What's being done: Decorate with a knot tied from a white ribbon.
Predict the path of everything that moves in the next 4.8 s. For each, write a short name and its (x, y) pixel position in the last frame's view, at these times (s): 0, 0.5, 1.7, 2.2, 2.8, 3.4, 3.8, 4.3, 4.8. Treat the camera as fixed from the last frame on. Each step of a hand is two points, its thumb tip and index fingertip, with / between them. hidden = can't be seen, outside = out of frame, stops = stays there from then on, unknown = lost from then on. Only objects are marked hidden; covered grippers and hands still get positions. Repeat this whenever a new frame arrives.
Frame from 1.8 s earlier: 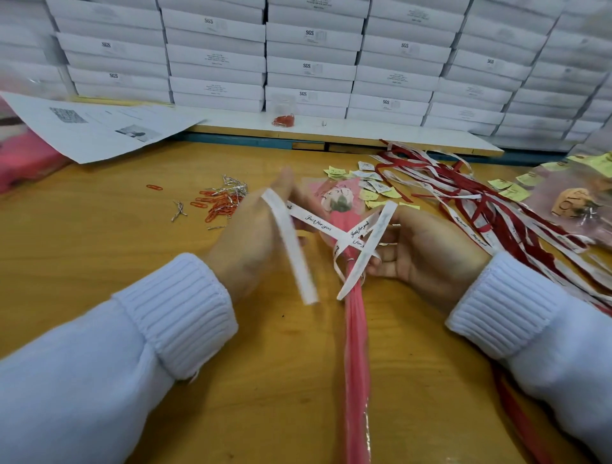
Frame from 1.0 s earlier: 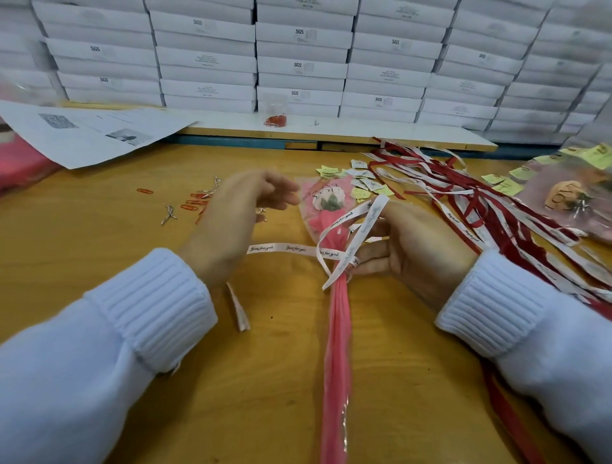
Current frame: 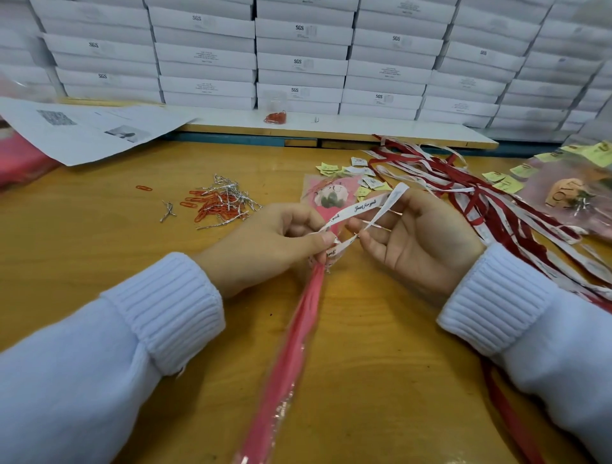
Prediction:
rose in pink wrap and clear sleeve: (309, 292) (304, 293) (317, 304) (325, 290) (331, 293) (326, 292) (325, 292) (324, 292) (339, 293)
white printed ribbon: (344, 234) (344, 235) (330, 229) (329, 236) (333, 242) (332, 250) (332, 241) (335, 251) (334, 248)
left hand: (336, 236)/(333, 248) (326, 227)/(324, 246) (323, 224)/(322, 241) (328, 225)/(323, 247) (330, 226)/(335, 215) (329, 228)/(325, 254) (325, 225)/(325, 250) (328, 229)/(327, 250) (323, 230)/(324, 244)
right hand: (382, 189)/(364, 201) (383, 202)/(381, 194) (333, 292)/(308, 299) (342, 234)/(338, 220) (336, 253)/(325, 223) (320, 255)/(317, 226) (411, 156)/(418, 198) (393, 185)/(388, 191) (334, 256)/(344, 246)

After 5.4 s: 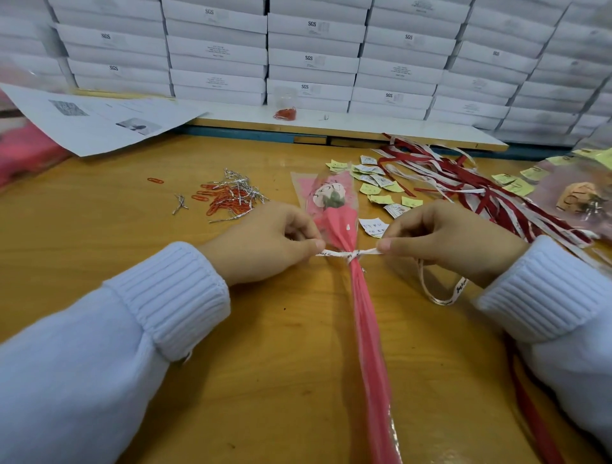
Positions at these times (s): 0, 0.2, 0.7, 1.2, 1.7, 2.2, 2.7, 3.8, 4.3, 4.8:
rose in pink wrap and clear sleeve: (361, 292) (355, 290) (352, 290) (352, 290) (351, 291) (350, 293) (341, 292) (339, 294) stops
white printed ribbon: (352, 255) (348, 250) (345, 253) (346, 254) (346, 254) (343, 254) (340, 255) (342, 259) (342, 257) (340, 254)
left hand: (327, 242)/(323, 251) (316, 236)/(313, 245) (298, 214)/(308, 237) (304, 216)/(303, 236) (343, 248)/(334, 260) (338, 249)/(333, 262) (310, 234)/(312, 245) (346, 236)/(348, 241) (331, 228)/(347, 241) (329, 226)/(352, 225)
right hand: (371, 242)/(375, 256) (373, 246)/(378, 257) (362, 240)/(365, 261) (353, 271)/(355, 275) (345, 257)/(347, 268) (344, 254)/(346, 270) (348, 266)/(348, 273) (345, 264)/(350, 275) (357, 257)/(353, 264) (387, 238)/(352, 244)

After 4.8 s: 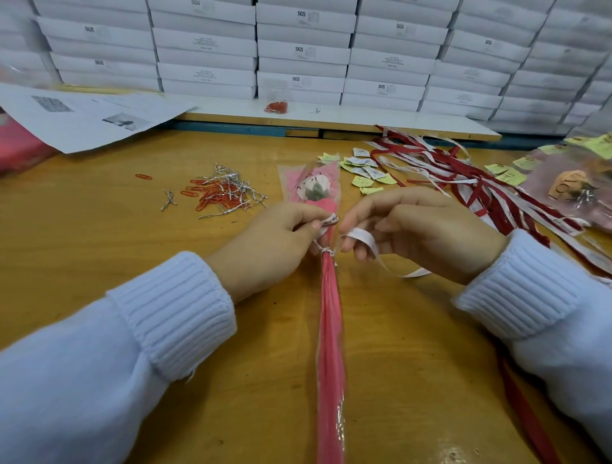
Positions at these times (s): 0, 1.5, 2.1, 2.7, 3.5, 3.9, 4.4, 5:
rose in pink wrap and clear sleeve: (329, 290) (344, 292) (341, 294) (343, 294) (332, 292) stops
white printed ribbon: (330, 247) (345, 248) (340, 236) (341, 251) (329, 234) (329, 244) (324, 253) (329, 251)
left hand: (319, 218)/(342, 217) (345, 248)/(359, 234) (332, 241)/(341, 241) (346, 268)/(349, 258) (332, 227)/(327, 234) (331, 230)/(330, 236) (332, 232)/(332, 245) (340, 231)/(338, 247)
right hand: (376, 230)/(341, 236) (343, 230)/(337, 226) (341, 244)/(325, 222) (333, 250)/(326, 244) (342, 235)/(347, 241) (335, 253)/(336, 258) (321, 259)/(323, 248) (322, 259)/(317, 231)

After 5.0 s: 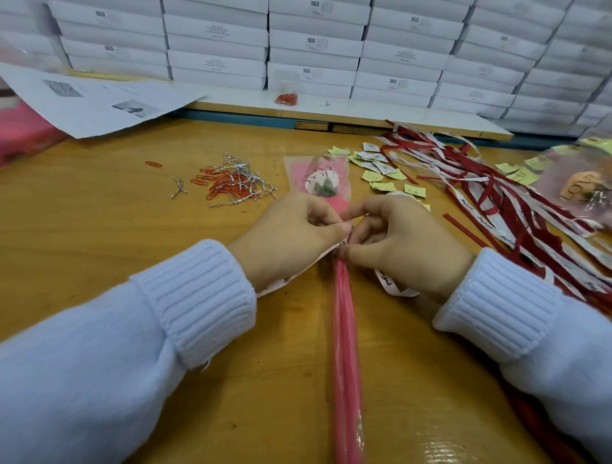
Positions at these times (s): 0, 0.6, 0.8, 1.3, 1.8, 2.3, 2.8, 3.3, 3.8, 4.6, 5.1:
rose in pink wrap and clear sleeve: (343, 289) (346, 286) (347, 288) (342, 287) (350, 288) (342, 284) (344, 281) (343, 276) (345, 275) (348, 275) (376, 267)
white printed ribbon: (340, 244) (340, 239) (342, 240) (342, 241) (346, 240) (345, 240) (333, 233) (332, 229) (333, 226) (338, 234) (379, 245)
left hand: (353, 224)/(350, 240) (338, 241)/(349, 241) (338, 252)/(351, 246) (334, 237)/(340, 244) (336, 240)/(336, 244) (339, 235)/(322, 221) (294, 221)/(300, 215) (316, 226)/(319, 218) (316, 210)/(318, 221) (328, 225)/(300, 216) (357, 241)/(339, 216)
right hand: (333, 252)/(329, 224) (335, 246)/(342, 236) (336, 249)/(343, 235) (347, 228)/(346, 232) (348, 236)/(352, 228) (354, 235)/(354, 240) (373, 230)/(372, 239) (360, 229)/(357, 217) (362, 228)/(364, 239) (348, 224)/(350, 240) (370, 200)/(362, 204)

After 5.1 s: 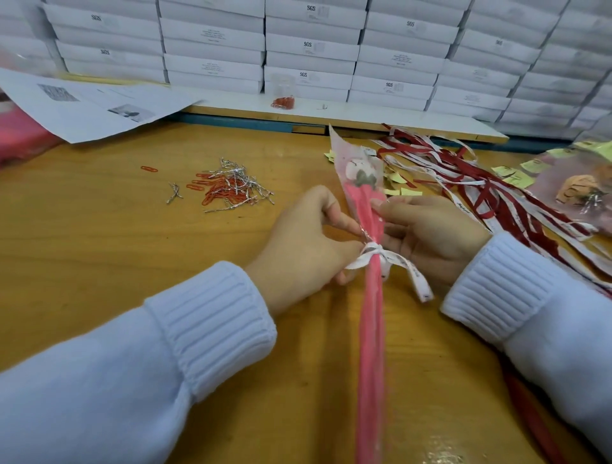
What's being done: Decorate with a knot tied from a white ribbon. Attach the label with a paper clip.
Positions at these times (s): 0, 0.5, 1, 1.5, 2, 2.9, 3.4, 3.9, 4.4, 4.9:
rose in pink wrap and clear sleeve: (373, 273) (398, 278) (405, 326) (408, 339) (403, 336) (400, 327) (402, 328) (399, 331) stops
white printed ribbon: (375, 251) (432, 312) (509, 451) (511, 445) (512, 441) (511, 444) (508, 434) (509, 435) (504, 429) (504, 428)
white handwritten paper label: hidden (399, 202) (399, 202) (399, 202) (388, 188) (371, 168) (336, 197) (321, 216) stops
left hand: (353, 246)/(335, 221) (290, 168)/(300, 180) (333, 223)/(337, 221) (310, 227)/(315, 221) (306, 228)/(309, 221) (300, 216)/(310, 209) (305, 206)/(305, 209) (304, 178)/(315, 213) (319, 201)/(323, 217) (321, 196)/(327, 215)
right hand: (366, 204)/(358, 208) (383, 264)/(348, 237) (372, 238)/(379, 239) (390, 236)/(394, 261) (366, 213)/(363, 205) (378, 171)/(371, 156) (337, 205)/(339, 185) (328, 207)/(333, 213) (330, 195)/(330, 202) (328, 197)/(333, 207)

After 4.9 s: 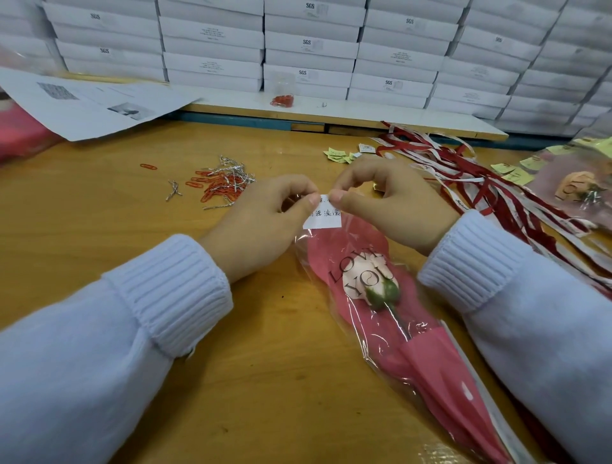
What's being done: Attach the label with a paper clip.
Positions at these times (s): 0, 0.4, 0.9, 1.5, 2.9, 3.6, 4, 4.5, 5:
white handwritten paper label: (323, 212) (319, 209) (315, 210) (312, 206) (312, 214) stops
red paper clip: (194, 184) (194, 184) (194, 184) (194, 184) (194, 184) (197, 186) (199, 187) (251, 162) (288, 178)
left hand: (319, 192)/(324, 211) (315, 192)/(320, 205) (314, 193)/(318, 198) (315, 188)/(318, 190) (289, 167)/(294, 170) (203, 182)/(193, 179) (200, 181)/(190, 183) (250, 151)/(252, 156) (281, 164)/(287, 169)
right hand: (326, 193)/(331, 203) (328, 197)/(330, 200) (326, 196)/(315, 194) (321, 192)/(314, 190) (319, 197)/(316, 199) stops

